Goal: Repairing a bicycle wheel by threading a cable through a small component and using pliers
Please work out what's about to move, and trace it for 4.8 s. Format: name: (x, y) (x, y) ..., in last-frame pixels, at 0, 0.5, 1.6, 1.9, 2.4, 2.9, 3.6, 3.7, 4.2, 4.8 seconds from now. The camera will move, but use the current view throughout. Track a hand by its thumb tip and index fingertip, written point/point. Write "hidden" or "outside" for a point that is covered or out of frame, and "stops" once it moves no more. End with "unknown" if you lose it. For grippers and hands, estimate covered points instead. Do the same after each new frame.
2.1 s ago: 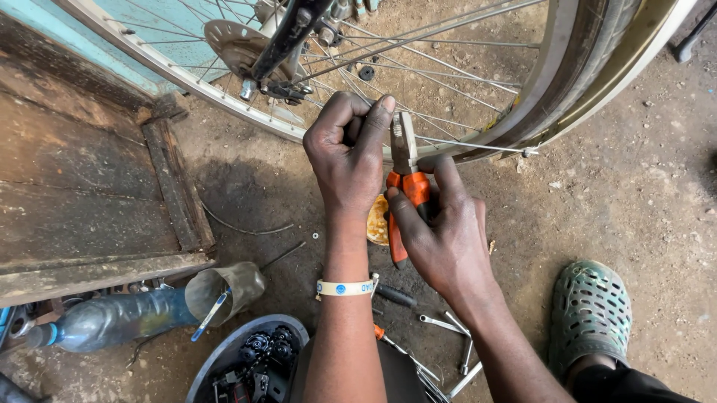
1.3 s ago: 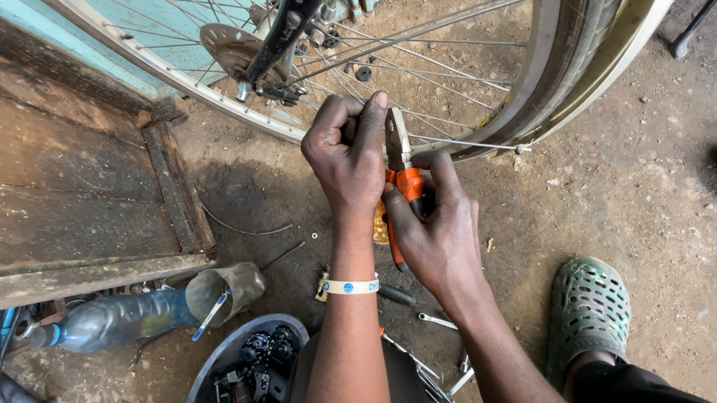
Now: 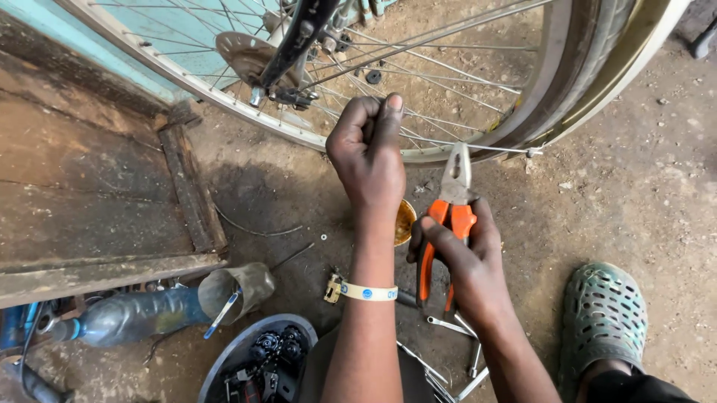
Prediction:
orange-handled pliers: (453, 208) (460, 138) (507, 277) stops
right hand: (428, 220)/(440, 214) (411, 142)/(439, 112) (425, 159)/(431, 139) (394, 126)/(394, 130) (415, 139)/(411, 147) (403, 125)/(406, 132) (405, 151)/(406, 134) (389, 148)/(399, 131) (400, 130)/(395, 136) (411, 159)/(417, 143)

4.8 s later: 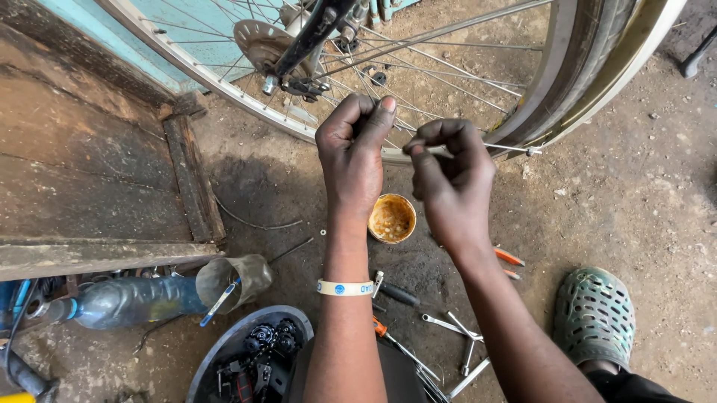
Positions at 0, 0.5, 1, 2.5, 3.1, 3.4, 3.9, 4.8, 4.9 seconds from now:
orange-handled pliers: (504, 259) (504, 259) (504, 259) (451, 243) (405, 200) (402, 199) (408, 195) (413, 207) (413, 207)
left hand: (390, 103)/(386, 129) (392, 102)/(391, 130) (390, 107)/(388, 133) (365, 107)/(367, 140) (369, 110)/(366, 138) (369, 108)/(368, 137) (368, 107)/(365, 134) (374, 109)/(376, 131) (374, 110)/(376, 130)
right hand: (415, 152)/(421, 137) (395, 125)/(399, 130) (408, 132)/(385, 139) (453, 267)/(476, 260) (405, 222)/(426, 228) (401, 216)/(416, 225) (409, 226)/(420, 212) (453, 205)/(442, 232) (451, 211)/(441, 238)

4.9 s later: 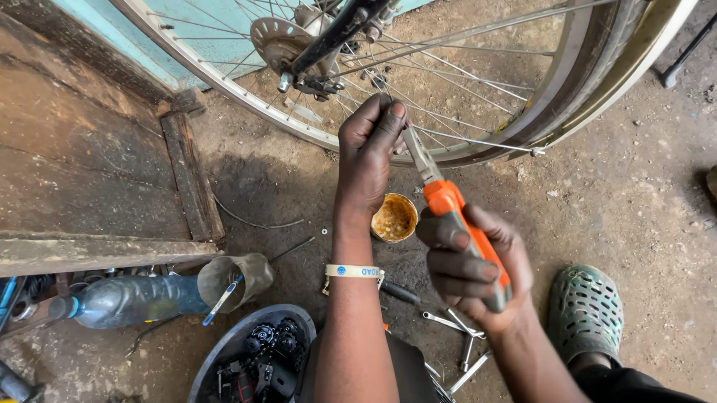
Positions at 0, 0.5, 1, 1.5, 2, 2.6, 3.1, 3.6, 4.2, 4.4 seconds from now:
left hand: (399, 106)/(400, 126) (404, 107)/(386, 140) (404, 105)/(380, 140) (404, 110)/(391, 138) (405, 107)/(397, 134) (404, 106)/(381, 140) (402, 110)/(402, 130) (409, 107)/(406, 130) (412, 105)/(392, 140) (414, 107)/(390, 139)
right hand: (472, 203)/(464, 229) (424, 234)/(428, 227) (428, 214)/(449, 217) (445, 224)/(428, 227) (438, 240)/(412, 213) (424, 216)/(447, 221) (444, 229)/(429, 234) (442, 242)/(402, 222) (427, 220)/(439, 222) (427, 218)/(453, 234)

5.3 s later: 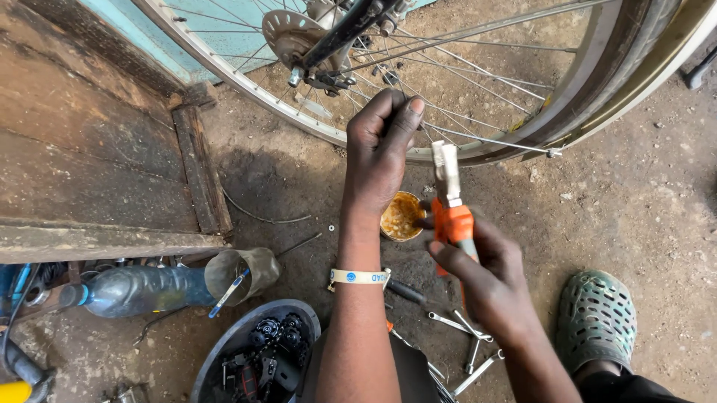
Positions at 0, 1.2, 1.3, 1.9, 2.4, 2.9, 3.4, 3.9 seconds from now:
orange-handled pliers: (453, 218) (458, 220) (457, 208) (455, 182) (479, 208) (454, 210) (449, 194) (461, 242)
left hand: (418, 106)/(400, 136) (411, 99)/(406, 131) (416, 99)/(397, 135) (415, 100)/(392, 137) (374, 99)/(370, 133) (412, 100)/(389, 136) (413, 101)/(387, 137) (391, 99)/(382, 130)
right hand: (434, 248)/(429, 221) (443, 247)/(431, 231) (440, 233)/(434, 209) (439, 216)/(450, 198) (460, 234)/(490, 247) (473, 230)/(426, 221) (462, 207)/(424, 226) (484, 247)/(478, 282)

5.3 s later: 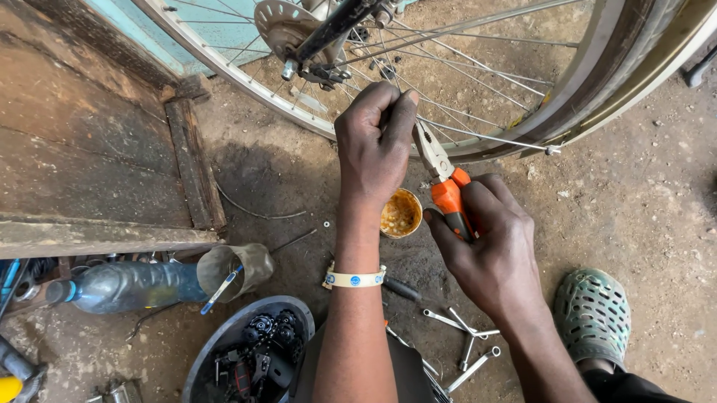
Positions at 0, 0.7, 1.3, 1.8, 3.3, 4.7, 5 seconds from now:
orange-handled pliers: (448, 187) (468, 199) (458, 179) (457, 190) (451, 203) (458, 195) (489, 238)
left hand: (411, 94)/(386, 130) (415, 91)/(392, 133) (413, 91)/(391, 132) (420, 92)/(401, 131) (414, 98)/(401, 129) (425, 96)/(410, 129) (398, 96)/(407, 113)
right hand: (430, 215)/(459, 226) (443, 224)/(469, 230) (432, 211)/(465, 200) (428, 220)/(475, 229) (472, 237)/(435, 211) (489, 219)/(469, 227) (506, 231)/(503, 251)

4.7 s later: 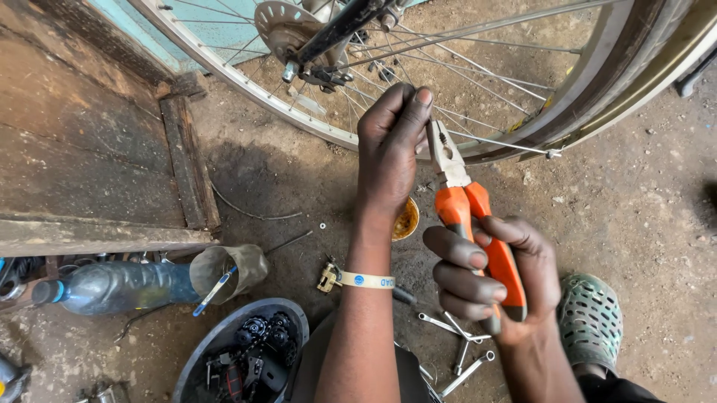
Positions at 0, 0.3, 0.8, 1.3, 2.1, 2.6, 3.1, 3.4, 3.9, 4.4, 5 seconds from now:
orange-handled pliers: (460, 199) (490, 243) (471, 202) (458, 194) (456, 247) (463, 211) (454, 197) (456, 236) (455, 241) (455, 241) (451, 230)
left hand: (428, 98)/(412, 131) (399, 98)/(409, 115) (418, 98)/(404, 138) (421, 97)/(400, 136) (384, 98)/(380, 132) (406, 98)/(388, 138) (409, 98)/(386, 137) (404, 101)/(406, 130) (419, 110)/(415, 126) (414, 116)/(406, 135) (410, 112)/(402, 133)
right hand: (490, 223)/(470, 231) (508, 236)/(504, 256) (462, 233)/(450, 197) (449, 225)/(440, 198) (478, 284)/(488, 303) (449, 243)/(440, 203) (440, 225)/(434, 202) (454, 265)/(463, 256) (470, 222)/(476, 214) (482, 94)/(493, 111) (444, 247)/(445, 239)

